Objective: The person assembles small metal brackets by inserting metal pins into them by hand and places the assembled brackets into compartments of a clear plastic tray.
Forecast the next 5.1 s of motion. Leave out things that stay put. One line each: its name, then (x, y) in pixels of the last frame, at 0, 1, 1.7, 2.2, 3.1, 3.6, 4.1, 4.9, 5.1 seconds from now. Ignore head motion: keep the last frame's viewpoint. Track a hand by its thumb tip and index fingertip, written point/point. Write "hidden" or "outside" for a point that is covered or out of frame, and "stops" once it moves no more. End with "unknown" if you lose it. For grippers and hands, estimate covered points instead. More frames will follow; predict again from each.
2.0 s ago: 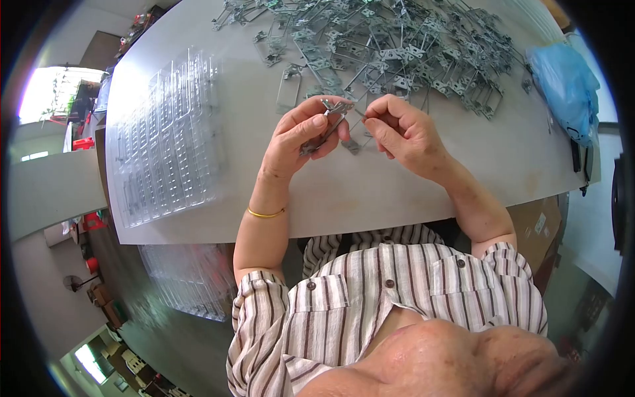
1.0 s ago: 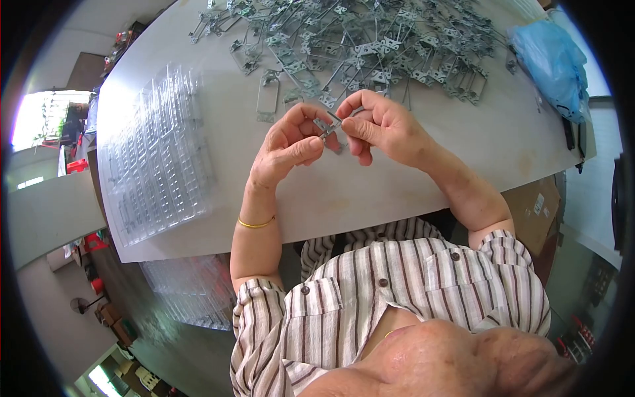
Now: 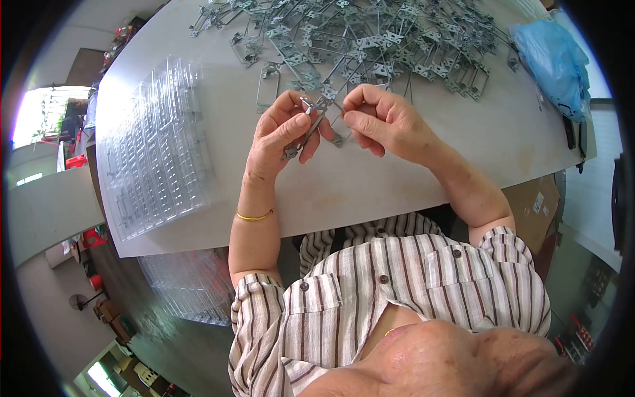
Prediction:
small metal bracket: (308, 127) (304, 126) (314, 105) (333, 118) (321, 105) (333, 115) (326, 113) (319, 103) (329, 110)
thin metal pin: (338, 107) (337, 114) (349, 90) (361, 91) (352, 89) (346, 93) (365, 79) (346, 92) (347, 91)
left hand: (304, 112)/(311, 106) (305, 130)/(316, 96) (306, 126)/(294, 85) (307, 110)/(323, 119) (311, 114)/(322, 117) (327, 128)/(328, 132) (315, 118)/(322, 126) (306, 112)/(319, 117) (316, 119)/(324, 126)
right hand: (349, 115)/(348, 118) (348, 121)/(347, 127) (358, 93)/(359, 93) (360, 102)/(367, 91) (360, 100)/(359, 88) (357, 99)/(350, 102) (369, 91)/(366, 93) (355, 105)/(354, 97) (357, 99)/(351, 96)

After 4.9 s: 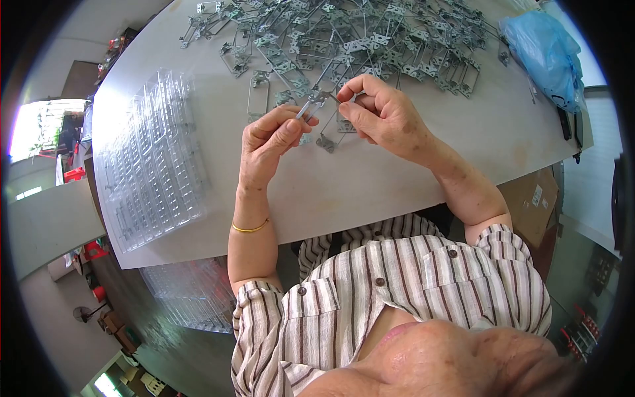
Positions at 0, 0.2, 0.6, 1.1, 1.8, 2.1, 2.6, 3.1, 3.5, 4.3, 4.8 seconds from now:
small metal bracket: (308, 111) (317, 117) (325, 135) (306, 112) (309, 111) (312, 113) (321, 115) (321, 95) (318, 120) (152, 214) (105, 195)
thin metal pin: (333, 98) (334, 97) (342, 105) (331, 105) (332, 108) (343, 89) (337, 95) (339, 73) (329, 85) (320, 156) (335, 164)
left hand: (295, 121)/(308, 124) (305, 127)/(314, 133) (316, 141)/(322, 148) (292, 115)/(306, 124) (303, 123)/(311, 126) (299, 120)/(312, 127) (300, 116)/(319, 123) (288, 105)/(305, 105) (312, 139)/(316, 132) (144, 223)/(142, 219) (105, 215)/(106, 210)
right hand: (343, 110)/(342, 103) (344, 105)/(339, 102) (347, 101)/(343, 112) (342, 114)/(341, 118) (339, 114)/(340, 126) (348, 103)/(345, 106) (344, 106)/(342, 103) (352, 71)/(344, 70) (339, 80)/(336, 83) (327, 165)/(329, 166) (341, 170)/(343, 171)

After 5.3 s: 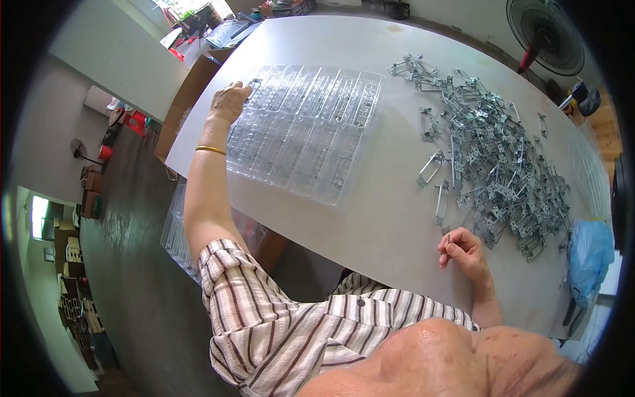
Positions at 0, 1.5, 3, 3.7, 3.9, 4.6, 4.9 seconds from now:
left hand: (240, 94)/(244, 95) (245, 98)/(248, 97) (401, 359)/(497, 332) (427, 317)/(493, 294) (435, 325)/(492, 305) (441, 307)/(513, 312) (462, 303)/(513, 278)
right hand: (449, 245)/(450, 246) (441, 236)/(440, 237) (421, 237)/(416, 221) (420, 246)/(416, 234) (418, 245)/(417, 239) (418, 244)/(418, 241) (419, 245)/(419, 244)

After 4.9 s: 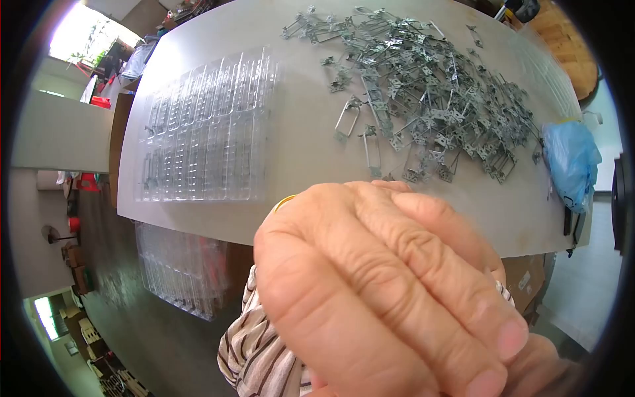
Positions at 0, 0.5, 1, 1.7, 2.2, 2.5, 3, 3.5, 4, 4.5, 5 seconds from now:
small metal bracket: (347, 118) (347, 118) (347, 118) (355, 101) (354, 126) (350, 122) (350, 124) (357, 130) (374, 131) (379, 153) (364, 145)
thin metal pin: hidden (362, 201) (363, 207) (362, 204) (365, 206) (373, 176) (373, 105) (375, 115) (382, 131) (393, 143) (398, 139)
left hand: (302, 384)/(417, 335) (307, 116)/(364, 43) (361, 102)/(342, 90) (353, 99)/(356, 106) (349, 115)/(351, 105) (343, 109)/(360, 99) (346, 104)/(367, 107) (357, 113)/(373, 111) (382, 138)/(384, 126) (394, 167)/(394, 150) (367, 126)/(383, 126)
right hand: (370, 213)/(370, 211) (370, 211)/(371, 210) (373, 218)/(373, 215) (369, 213)/(371, 211) (370, 208)/(369, 208) (381, 182)/(380, 181) (384, 112)/(384, 107) (385, 122)/(385, 115) (389, 130)/(383, 123) (400, 143)/(401, 143) (401, 147)/(400, 141)

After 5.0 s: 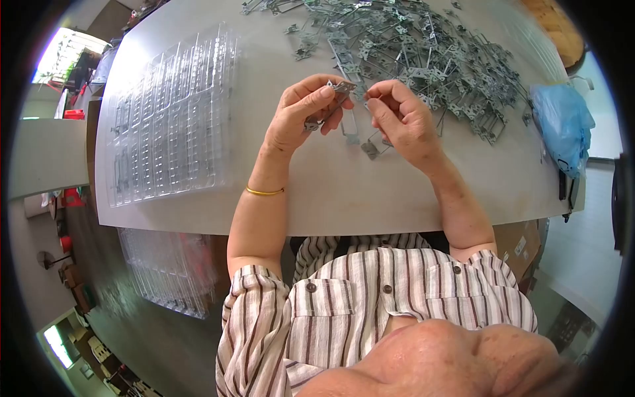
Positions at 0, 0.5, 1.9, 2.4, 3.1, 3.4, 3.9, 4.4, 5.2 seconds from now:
small metal bracket: (326, 106) (332, 107) (333, 107) (352, 103) (337, 85) (346, 88) (355, 88) (356, 99) (346, 100)
thin metal pin: (365, 96) (362, 95) (362, 96) (361, 105) (369, 92) (375, 87) (384, 78) (380, 81) (374, 83)
left hand: (326, 85)/(347, 85) (334, 91)/(347, 87) (339, 91)/(343, 86) (355, 113)/(355, 91) (325, 89)/(326, 59) (340, 96)/(337, 65) (345, 101)/(345, 72) (335, 79)/(351, 96) (343, 88)/(347, 97)
right hand: (370, 105)/(369, 99) (370, 106)/(369, 102) (369, 105)/(367, 107) (366, 106)/(363, 113) (378, 92)/(376, 98) (383, 88)/(377, 90) (389, 79)/(385, 78) (383, 87)/(385, 85) (382, 93)/(386, 89)

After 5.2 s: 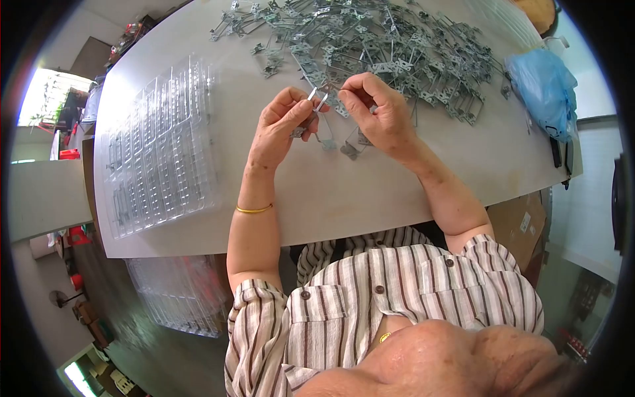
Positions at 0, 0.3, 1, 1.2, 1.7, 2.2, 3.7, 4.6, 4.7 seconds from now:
small metal bracket: (311, 110) (312, 111) (321, 112) (323, 110) (316, 120) (299, 114) (334, 127) (306, 120) (306, 120)
thin metal pin: (335, 88) (336, 90) (337, 89) (333, 94) (334, 96) (337, 89) (341, 103) (332, 101) (330, 101)
left hand: (306, 99)/(312, 107) (310, 102)/(312, 107) (324, 115)/(319, 109) (325, 114)/(320, 105) (333, 125)/(331, 108) (295, 99)/(313, 94) (328, 135)/(334, 121) (301, 108)/(319, 98) (304, 111)/(318, 98)
right hand: (344, 97)/(348, 91) (344, 98)/(348, 93) (343, 93)/(340, 93) (340, 96)/(335, 98) (341, 99)/(340, 97) (342, 95)/(338, 94) (343, 101)/(343, 110) (337, 109)/(349, 105) (337, 110)/(349, 107)

